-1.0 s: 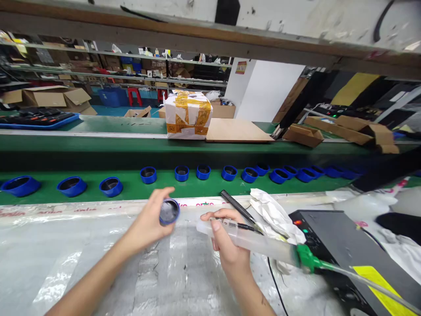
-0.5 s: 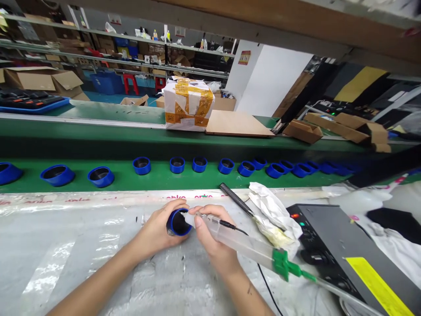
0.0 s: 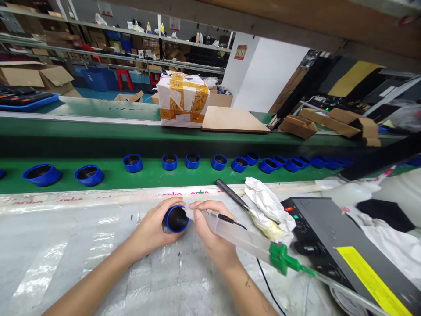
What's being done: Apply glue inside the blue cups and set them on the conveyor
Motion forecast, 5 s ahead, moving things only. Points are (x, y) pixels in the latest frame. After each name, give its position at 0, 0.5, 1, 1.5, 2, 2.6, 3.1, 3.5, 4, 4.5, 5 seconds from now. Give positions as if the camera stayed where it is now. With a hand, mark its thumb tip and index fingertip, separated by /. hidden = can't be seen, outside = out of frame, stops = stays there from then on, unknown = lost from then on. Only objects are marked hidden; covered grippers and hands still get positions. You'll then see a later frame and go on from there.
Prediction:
clear glue syringe with green cap: (240, 237) (245, 236) (242, 233) (238, 232) (233, 232) (233, 229) (237, 226) (251, 233) (243, 233) (254, 239) (238, 242)
blue cup with black interior: (176, 219) (178, 218) (173, 220) (169, 221) (168, 221) (169, 223) (171, 222) (150, 197) (117, 189) (78, 180) (78, 180)
blue cup with black interior: (133, 162) (133, 162) (133, 162) (133, 162) (133, 162) (133, 162) (133, 162) (133, 162) (103, 161) (164, 208) (172, 220)
left hand: (182, 226)/(183, 202) (181, 226)/(183, 202) (183, 227)/(183, 203) (178, 230)/(184, 201) (177, 231)/(186, 203) (183, 229)/(187, 202) (183, 230)/(187, 201) (162, 201)/(160, 179) (115, 164)/(107, 165) (164, 206)/(168, 195) (173, 224)/(182, 201)
right hand: (195, 211)/(197, 208) (198, 213)/(199, 211) (197, 218)/(197, 219) (190, 224)/(189, 226) (184, 221)/(184, 222) (184, 214)/(185, 212) (190, 207)/(192, 206) (202, 204)/(203, 201) (199, 208)/(199, 207) (204, 210)/(205, 208) (194, 213)/(194, 210)

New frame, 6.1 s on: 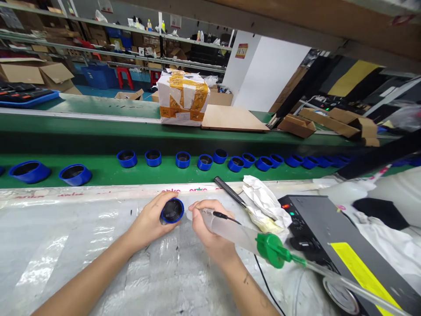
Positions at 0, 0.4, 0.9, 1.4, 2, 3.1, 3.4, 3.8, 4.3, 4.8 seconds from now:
clear glue syringe with green cap: (234, 232) (232, 232) (228, 233) (224, 231) (224, 229) (244, 225) (239, 227) (247, 229) (229, 225) (230, 229)
blue cup with black interior: (172, 211) (169, 211) (167, 211) (165, 212) (166, 214) (105, 171) (91, 170) (59, 167) stops
blue cup with black interior: (127, 158) (127, 158) (127, 158) (127, 158) (127, 158) (127, 158) (89, 153) (112, 164) (170, 213) (170, 213)
left hand: (176, 216)/(178, 195) (177, 216)/(179, 195) (174, 218)/(179, 196) (174, 216)/(180, 197) (176, 216)/(180, 197) (122, 171)/(105, 160) (105, 169)/(99, 156) (138, 179)/(138, 181) (173, 223)/(180, 202) (173, 224)/(180, 201)
right hand: (193, 210)/(193, 211) (190, 214)/(190, 217) (183, 218)/(183, 219) (178, 217)/(178, 216) (178, 211)/(180, 208) (205, 197)/(206, 194) (199, 201)/(197, 199) (204, 201)/(204, 199) (190, 203)/(189, 201) (190, 206)/(191, 203)

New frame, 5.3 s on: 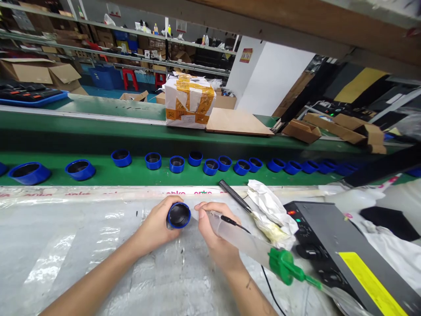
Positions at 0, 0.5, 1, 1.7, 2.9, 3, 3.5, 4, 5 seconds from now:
clear glue syringe with green cap: (242, 241) (240, 241) (240, 238) (232, 232) (241, 228) (238, 226) (243, 225) (251, 228) (239, 239)
blue cup with black interior: (178, 215) (176, 215) (174, 216) (170, 218) (171, 219) (167, 219) (92, 165) (78, 169) (78, 169)
blue cup with black interior: (153, 161) (153, 161) (153, 161) (153, 161) (153, 161) (153, 161) (153, 161) (157, 189) (182, 218)
left hand: (177, 226)/(184, 204) (178, 224)/(185, 204) (178, 224)/(184, 203) (178, 226)/(185, 204) (176, 226)/(186, 205) (178, 224)/(186, 203) (107, 166)/(94, 156) (158, 194)/(158, 191) (180, 223)/(183, 201)
right hand: (200, 211)/(200, 211) (201, 216)/(200, 217) (195, 220)/(195, 224) (188, 219)/(186, 221) (197, 202)/(198, 204) (199, 203)/(200, 201) (205, 201)/(206, 198) (210, 203)/(211, 197) (198, 211)/(200, 208)

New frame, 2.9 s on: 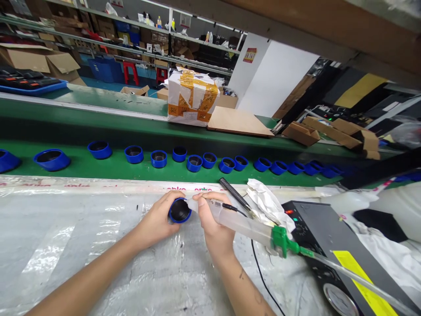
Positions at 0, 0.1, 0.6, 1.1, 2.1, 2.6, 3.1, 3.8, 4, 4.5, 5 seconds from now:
clear glue syringe with green cap: (242, 224) (239, 222) (243, 221) (251, 224) (240, 234) (240, 233) (240, 235) (238, 237) (237, 235) (230, 237) (229, 237)
blue cup with black interior: (180, 211) (176, 210) (93, 156) (84, 157) stops
blue cup with black interior: (134, 154) (134, 154) (134, 154) (161, 182) (190, 210) (190, 208) (190, 210) (185, 209) (183, 208) (180, 210) (180, 212)
left hand: (176, 221)/(186, 200) (177, 219)/(186, 199) (107, 159)/(94, 148) (159, 189)/(158, 186) (179, 218)/(183, 197) (178, 215)/(181, 195) (179, 215)/(182, 196) stops
right hand: (200, 197)/(200, 199) (201, 198)/(202, 197) (207, 197)/(207, 194) (212, 199)/(212, 193) (200, 206)/(202, 204) (200, 206)/(203, 206) (200, 204)/(201, 204) (197, 212)/(198, 214) (196, 213)/(196, 216) (187, 218)/(187, 220) (184, 216)/(185, 216)

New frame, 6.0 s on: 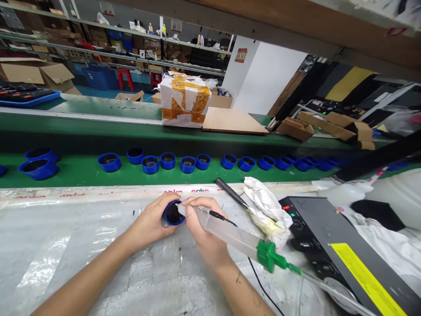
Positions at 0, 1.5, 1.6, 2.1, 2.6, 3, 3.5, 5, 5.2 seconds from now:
clear glue syringe with green cap: (228, 231) (232, 232) (230, 230) (231, 235) (234, 237) (235, 238) (233, 236) (224, 232) (221, 231)
blue cup with black interior: (174, 212) (55, 164) stops
blue cup with black interior: (109, 162) (172, 212) stops
left hand: (176, 220)/(181, 200) (180, 224)/(181, 191) (182, 226)/(181, 192) (180, 224)/(181, 194) (179, 224)/(180, 193) (177, 221)/(179, 193) (176, 218)/(178, 192) (170, 222)/(181, 196) (174, 221)/(181, 196)
right hand: (187, 208)/(189, 206) (195, 210)/(196, 207) (193, 209)/(195, 205) (193, 209)/(195, 206) (195, 209)/(197, 208) (197, 209)/(197, 208) (195, 213)/(195, 214) (182, 216)/(182, 215) (181, 216)/(181, 214)

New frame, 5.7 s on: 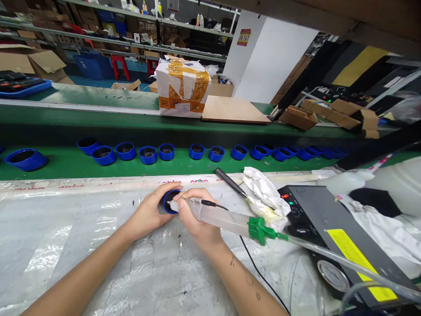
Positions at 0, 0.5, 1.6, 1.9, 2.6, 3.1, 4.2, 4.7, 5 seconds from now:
clear glue syringe with green cap: (220, 218) (224, 213) (244, 217) (233, 222) (240, 219) (241, 220) (254, 211) hidden hidden
blue cup with black interior: (170, 201) (172, 201) (171, 201) (171, 201) (171, 201) (172, 201) (130, 171) (42, 161) hidden
left hand: (176, 209)/(180, 186) (177, 209)/(180, 186) (173, 207)/(179, 184) (169, 209)/(180, 186) (172, 207)/(180, 186) (171, 208)/(180, 187) (139, 175)/(125, 157) (50, 159)/(35, 155) (60, 163)/(53, 158)
right hand: (179, 202)/(181, 198) (184, 195)/(186, 194) (198, 198)/(201, 197) (188, 207)/(191, 206) (195, 202)/(197, 201) (196, 199)/(199, 198) (210, 192)/(213, 193) unknown

